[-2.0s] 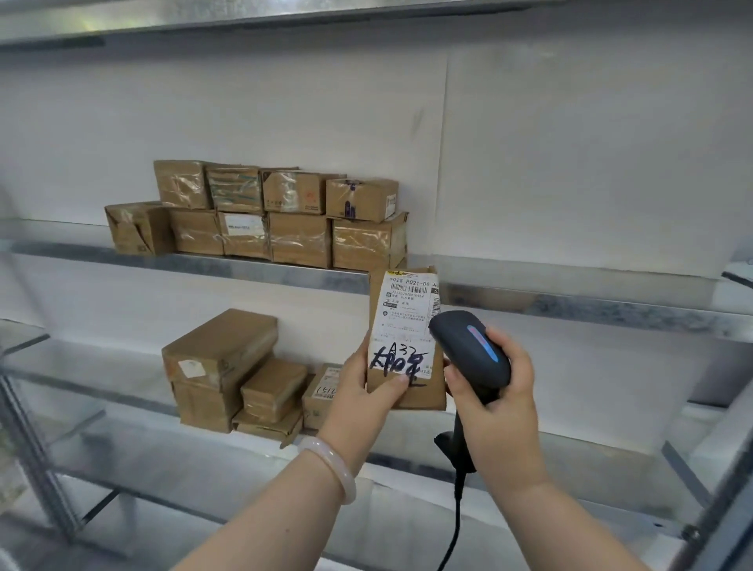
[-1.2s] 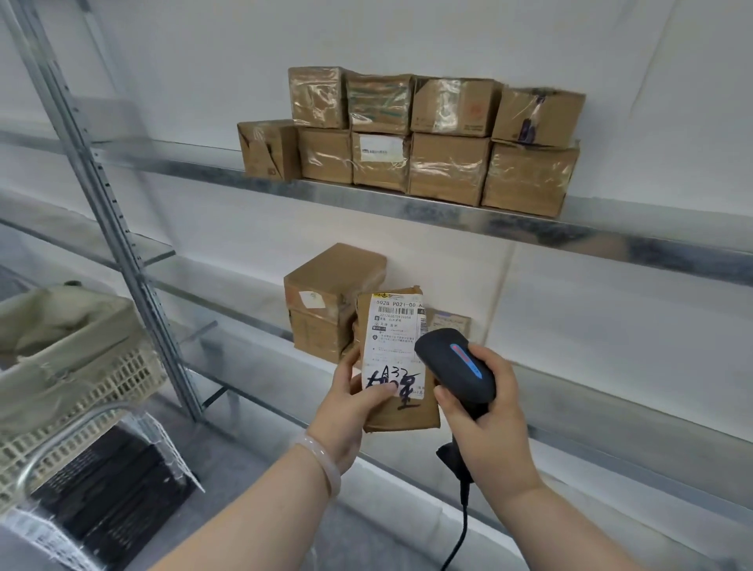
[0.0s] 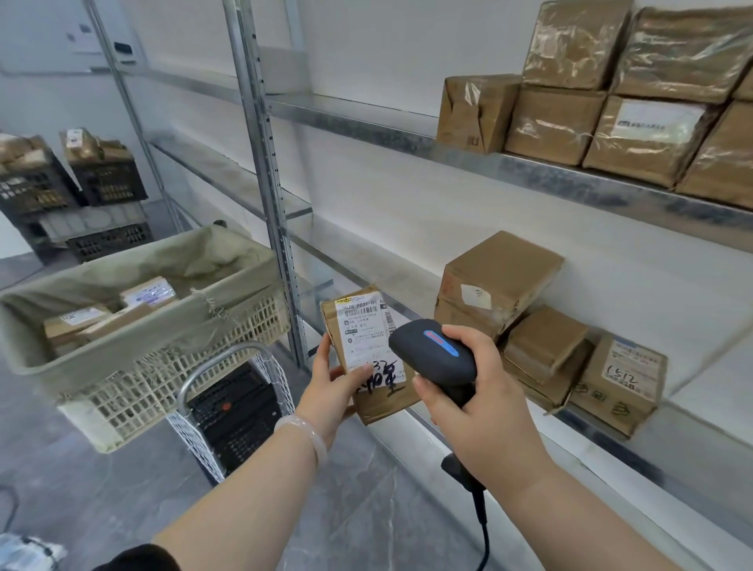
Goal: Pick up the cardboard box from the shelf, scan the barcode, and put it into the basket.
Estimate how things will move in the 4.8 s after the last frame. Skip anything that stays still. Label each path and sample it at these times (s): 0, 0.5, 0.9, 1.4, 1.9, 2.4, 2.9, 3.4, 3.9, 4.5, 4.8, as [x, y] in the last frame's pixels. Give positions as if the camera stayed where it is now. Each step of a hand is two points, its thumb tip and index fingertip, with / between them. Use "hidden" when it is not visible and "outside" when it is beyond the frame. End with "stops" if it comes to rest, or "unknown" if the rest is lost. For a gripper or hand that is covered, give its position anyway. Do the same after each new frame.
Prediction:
black barcode scanner: [437, 360] [392, 339] [341, 320] [261, 290] [217, 239] [125, 237] [114, 233] [220, 223] [427, 293] [632, 420] [686, 409]
cardboard box with label marked A32: [369, 353] [345, 344] [318, 340] [269, 321] [212, 282] [119, 284] [96, 282] [99, 291] stops
left hand: [372, 366]/[333, 329] [341, 354]/[305, 322] [304, 345]/[271, 319] [245, 314]/[228, 311] [203, 270]/[190, 266] [112, 258]/[99, 262] [89, 257]/[69, 255] [216, 240]/[211, 219] [407, 294]/[417, 263] [584, 399]/[603, 353] [606, 386]/[620, 355]
right hand: [416, 384]/[440, 336] [374, 365]/[397, 320] [324, 341]/[345, 301] [251, 306]/[264, 271] [208, 252]/[217, 224] [119, 250]/[124, 225] [109, 241]/[118, 220] [213, 236]/[220, 212] [412, 303]/[434, 276] [606, 425]/[658, 407] [655, 410]/[709, 399]

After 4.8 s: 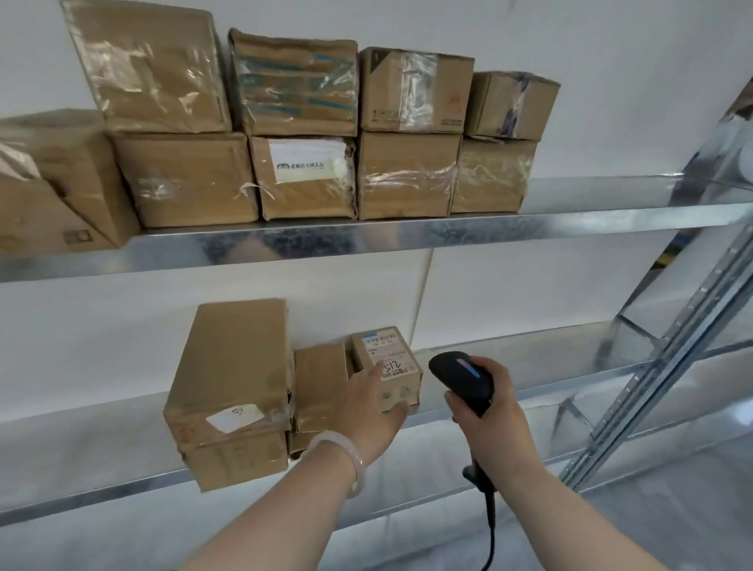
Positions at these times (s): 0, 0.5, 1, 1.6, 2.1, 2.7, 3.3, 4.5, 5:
black barcode scanner: [464, 383] [443, 348] [438, 337] [459, 336] [472, 313] outside hidden hidden hidden
cardboard box with label marked 1512: [387, 367] [388, 361] [396, 363] [413, 361] [405, 329] outside hidden hidden hidden
left hand: [406, 401]/[390, 362] [404, 367]/[378, 335] [415, 371]/[394, 357] [426, 373]/[404, 357] [420, 353]/[370, 324] outside unknown
right hand: [450, 398]/[468, 365] [435, 359]/[446, 333] [433, 346]/[439, 323] [452, 344]/[458, 322] [462, 327]/[473, 293] outside unknown

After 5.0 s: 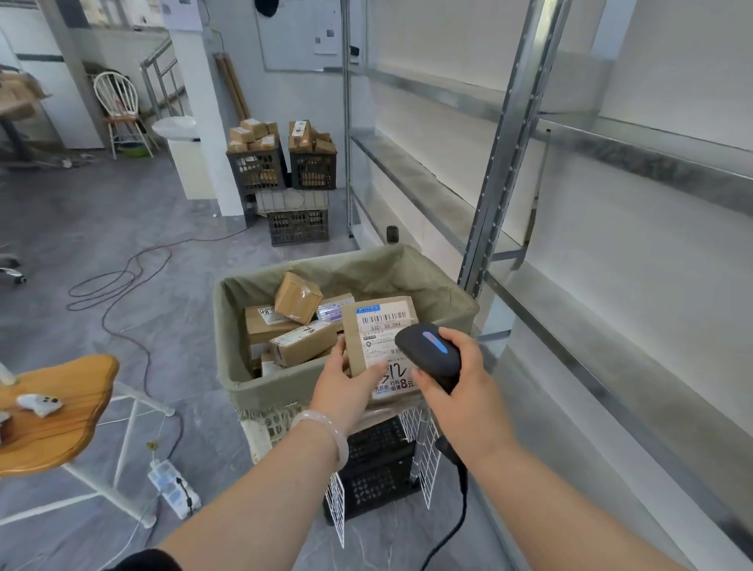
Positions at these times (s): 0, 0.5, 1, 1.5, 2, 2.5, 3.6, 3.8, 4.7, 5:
black barcode scanner: [431, 356] [417, 282] [411, 256] [565, 293] hidden hidden hidden hidden hidden hidden
cardboard box with label marked 1512: [384, 347] [381, 283] [378, 268] [400, 294] hidden hidden hidden hidden hidden hidden
left hand: [382, 362]/[355, 335] [392, 306]/[365, 283] [382, 274]/[355, 252] [528, 304]/[533, 261] outside unknown
right hand: [413, 372]/[436, 331] [408, 293]/[420, 266] [400, 265]/[417, 243] [543, 304]/[578, 274] unknown

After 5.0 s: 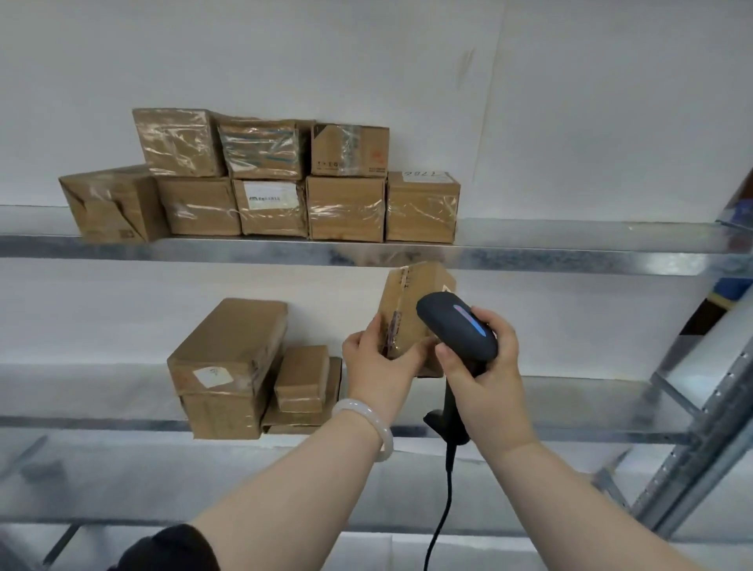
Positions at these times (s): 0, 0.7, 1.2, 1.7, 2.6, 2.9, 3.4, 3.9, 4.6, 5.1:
black barcode scanner: [458, 334] [431, 375] [445, 376] [440, 381] [326, 454] [267, 464] [9, 516] outside outside outside
small cardboard box with purple tape: [415, 313] [402, 372] [402, 384] [378, 388] [245, 463] [164, 490] outside outside outside outside
left hand: [430, 338]/[389, 312] [416, 399]/[398, 375] [390, 397]/[382, 379] [360, 410]/[351, 373] [216, 481]/[204, 439] [143, 518]/[130, 473] outside outside outside outside
right hand: [438, 350]/[469, 313] [415, 389]/[439, 353] [429, 383]/[454, 355] [424, 395]/[444, 361] [322, 489]/[313, 438] [265, 504]/[246, 448] [5, 565]/outside outside outside outside

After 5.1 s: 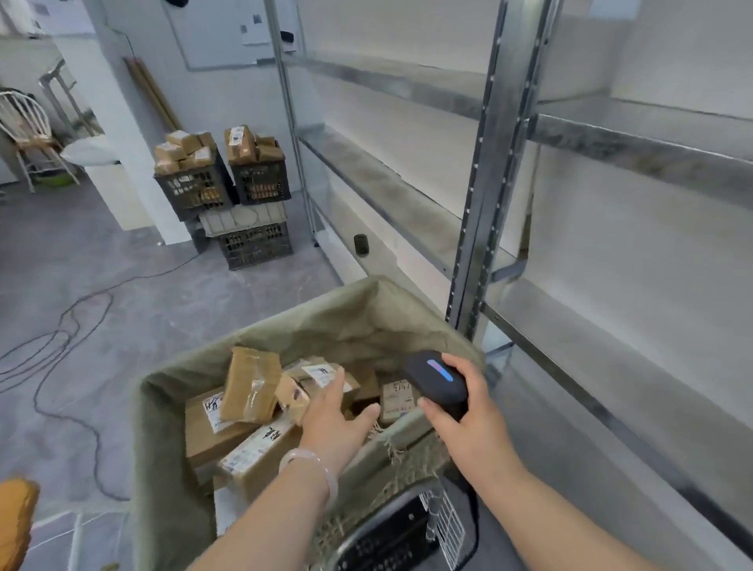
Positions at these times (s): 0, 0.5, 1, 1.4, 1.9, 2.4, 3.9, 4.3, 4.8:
black barcode scanner: [438, 383] outside hidden hidden hidden hidden hidden hidden hidden
left hand: [378, 402]/[341, 365] outside/[717, 467] unknown
right hand: [419, 402]/[438, 358] outside unknown

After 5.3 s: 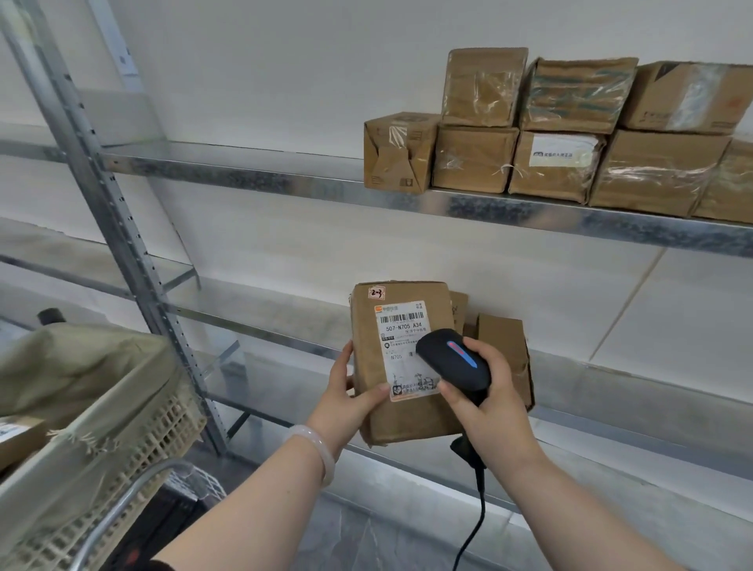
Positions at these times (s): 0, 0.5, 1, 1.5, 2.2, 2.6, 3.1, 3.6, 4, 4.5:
black barcode scanner: [455, 365] [385, 373] [332, 399] [158, 393] [65, 352] [66, 294] [128, 268] [323, 245] [537, 200] outside
large cardboard box with small white sticker: [407, 360] [329, 376] [274, 408] [126, 420] [5, 387] [17, 354] [17, 354] [17, 354] hidden hidden
left hand: [390, 383]/[355, 341] [325, 401]/[273, 367] [268, 445]/[212, 409] [97, 456]/[47, 444] outside outside [115, 286]/[93, 252] [300, 256]/[295, 205] [495, 218]/[485, 153] outside/[716, 83]
right hand: [441, 387]/[463, 343] [371, 394]/[386, 349] [322, 428]/[330, 374] [152, 420]/[154, 370] [50, 368]/[64, 332] [57, 309]/[63, 276] [121, 286]/[126, 250] [309, 259]/[330, 220] [510, 219]/[557, 165] outside

